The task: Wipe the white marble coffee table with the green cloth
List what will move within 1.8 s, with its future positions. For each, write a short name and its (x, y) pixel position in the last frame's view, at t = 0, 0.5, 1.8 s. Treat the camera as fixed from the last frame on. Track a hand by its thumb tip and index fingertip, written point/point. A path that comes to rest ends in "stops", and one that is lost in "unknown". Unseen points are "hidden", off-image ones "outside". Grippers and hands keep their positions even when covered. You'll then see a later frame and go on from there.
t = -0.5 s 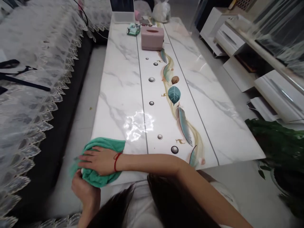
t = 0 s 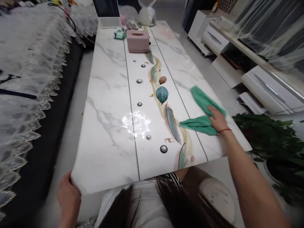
green cloth: (205, 114) (171, 124) (208, 131)
left hand: (73, 179)/(74, 175) (71, 181)/(71, 177) (62, 186)/(70, 176)
right hand: (207, 115)/(199, 108) (164, 131)/(154, 119) (203, 136)/(199, 123)

